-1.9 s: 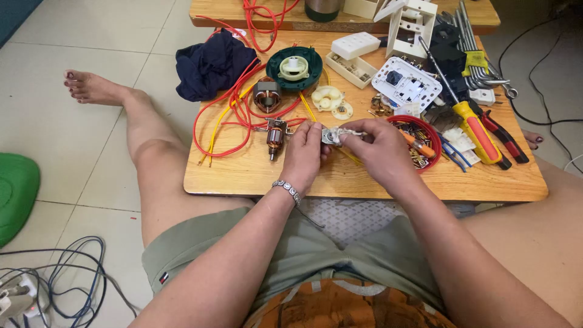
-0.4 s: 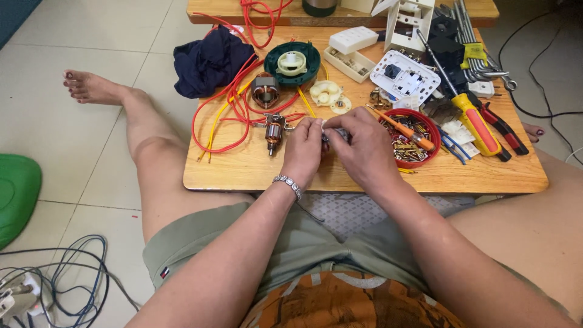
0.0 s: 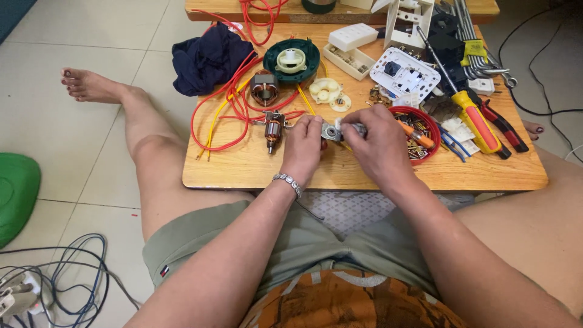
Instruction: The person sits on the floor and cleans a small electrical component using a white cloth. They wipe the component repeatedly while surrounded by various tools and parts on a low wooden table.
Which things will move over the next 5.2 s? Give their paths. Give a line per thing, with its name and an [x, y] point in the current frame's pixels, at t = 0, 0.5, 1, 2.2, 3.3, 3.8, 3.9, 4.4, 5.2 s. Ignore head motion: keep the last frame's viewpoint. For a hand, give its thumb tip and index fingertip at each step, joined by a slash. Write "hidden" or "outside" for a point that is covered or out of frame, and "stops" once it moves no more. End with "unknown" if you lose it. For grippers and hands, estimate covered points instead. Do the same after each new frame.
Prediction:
small metal motor bracket: [331, 132] [330, 132] [325, 138] [341, 126] [332, 126] [342, 132] [345, 134] [345, 134] [337, 127]
small white cloth: [350, 128] [351, 130] [337, 138] [365, 123] [354, 131] [367, 124] [366, 123] [366, 120] [362, 122]
left hand: [320, 118]/[327, 130] [318, 117]/[327, 130] [318, 115]/[328, 126] [337, 125]/[330, 125] [328, 125]/[327, 122] [338, 129]/[336, 127] [342, 133]/[340, 129] [341, 131]/[340, 129] [327, 122]/[330, 122]
right hand: [344, 130]/[344, 124] [345, 134]/[345, 129] [329, 142]/[330, 136] [360, 122]/[362, 115] [344, 132]/[342, 123] [351, 121]/[347, 117] [352, 120]/[351, 119] [354, 115]/[353, 115] [364, 113]/[360, 116]

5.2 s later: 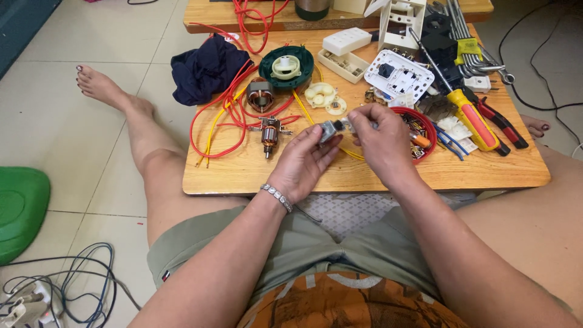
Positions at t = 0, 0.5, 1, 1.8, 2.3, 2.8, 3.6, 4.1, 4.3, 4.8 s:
small white cloth: [353, 125] [359, 122] [350, 122] [338, 142] [339, 137] [339, 136] [339, 138] [338, 138] [336, 144] [330, 144]
right hand: [355, 116]/[352, 119] [341, 118]/[339, 112] [347, 114]/[349, 107] [335, 133]/[337, 126] [338, 128]/[340, 121] [335, 138]/[334, 128] [334, 139]/[335, 132] [337, 139]/[337, 133] [337, 142]/[336, 139] [331, 137]/[332, 138]

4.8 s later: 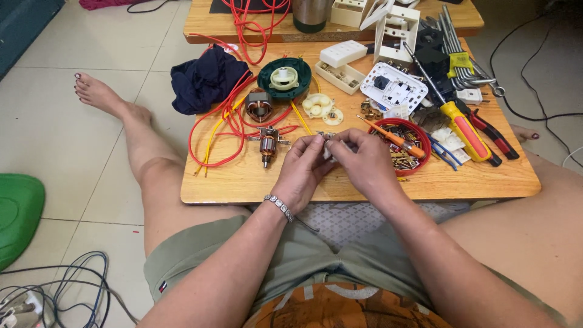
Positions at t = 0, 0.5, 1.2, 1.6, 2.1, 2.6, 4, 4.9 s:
small white cloth: [329, 152] [335, 150] [343, 161] [349, 150] [347, 148] [343, 147] [343, 147] [341, 141]
left hand: [319, 135]/[322, 140] [320, 137]/[321, 138] [328, 143]/[328, 135] [327, 142]/[328, 134] [324, 138]/[326, 133] [318, 136]/[322, 135] [315, 132]/[320, 137] [331, 146]/[319, 124]
right hand: [330, 146]/[331, 146] [333, 158]/[328, 148] [334, 154]/[333, 151] [332, 154]/[332, 150] [336, 151]/[337, 148] [334, 149]/[335, 147] [334, 152]/[333, 142] [338, 141]/[333, 134]

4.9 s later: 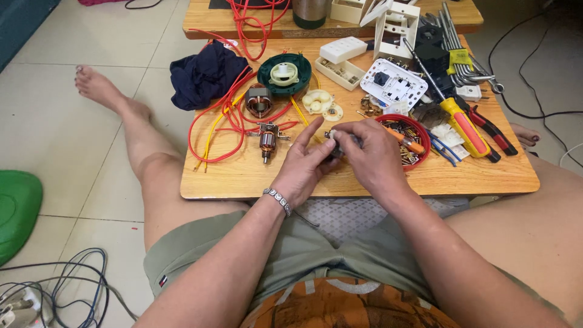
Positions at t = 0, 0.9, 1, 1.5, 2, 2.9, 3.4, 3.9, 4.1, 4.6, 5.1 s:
small metal motor bracket: [332, 141] [342, 144] [342, 144] [346, 148] stops
small white cloth: [343, 138] [352, 143] [352, 142] [345, 136] [353, 141] [349, 136] [355, 132] [355, 135] [350, 134] [362, 133] [363, 138]
left hand: [332, 143]/[320, 120] [345, 163]/[332, 128] [346, 164]/[333, 130] [350, 168]/[338, 130] stops
right hand: [339, 137]/[335, 130] [349, 138]/[348, 132] [348, 137]/[346, 132] [347, 135]/[346, 130] [352, 135]/[350, 130] [350, 151]/[347, 134] [353, 144]/[355, 135] [359, 141]/[350, 129] [354, 138]/[349, 131] [357, 141]/[352, 129] [353, 142]/[352, 135]

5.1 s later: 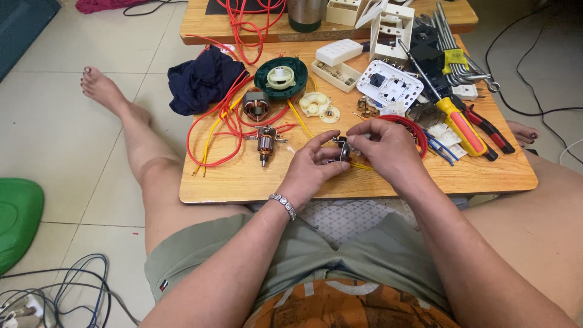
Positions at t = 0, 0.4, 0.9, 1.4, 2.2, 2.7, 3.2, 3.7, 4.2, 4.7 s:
small metal motor bracket: [343, 149] [342, 149] [341, 148] [335, 143] stops
small white cloth: [359, 139] [352, 137] [352, 143] [343, 149] [345, 139] [342, 143] [342, 143] [339, 142] [336, 139] [353, 126]
left hand: [347, 170]/[335, 132] [345, 168]/[333, 132] [346, 169]/[335, 130] [342, 162]/[328, 128] [343, 159]/[326, 127] [336, 156]/[319, 125] [339, 155]/[320, 125] [339, 158]/[322, 126] [341, 160]/[326, 127] [335, 151]/[323, 124]
right hand: [349, 144]/[348, 136] [354, 146]/[353, 131] [347, 145]/[347, 138] [345, 150]/[343, 141] [348, 138]/[349, 129] [345, 147]/[345, 138] [346, 148]/[346, 138] [341, 150]/[341, 139] [338, 143]/[337, 133] [353, 129]/[355, 117]

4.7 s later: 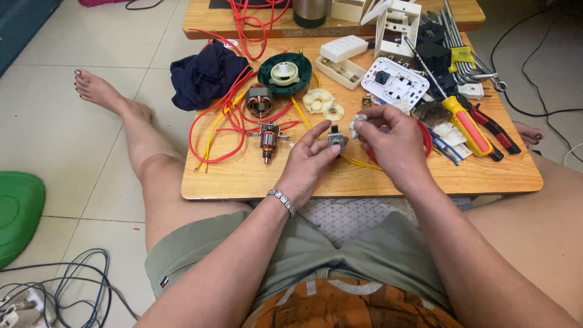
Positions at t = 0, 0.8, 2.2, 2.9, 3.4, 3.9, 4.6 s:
small white cloth: [357, 125] [352, 134] [352, 137] [353, 138] [353, 138] [354, 131] [362, 127]
left hand: [339, 150]/[326, 123] [346, 158]/[337, 127] [350, 159]/[342, 129] [349, 159]/[340, 129] [347, 159]/[340, 128] [351, 160]/[344, 129] [335, 143]/[327, 120]
right hand: [357, 127]/[359, 116] [348, 143]/[351, 136] [351, 136]/[352, 135] [351, 144]/[355, 138] [352, 145]/[355, 139] [352, 140]/[356, 135] [360, 131]/[365, 123]

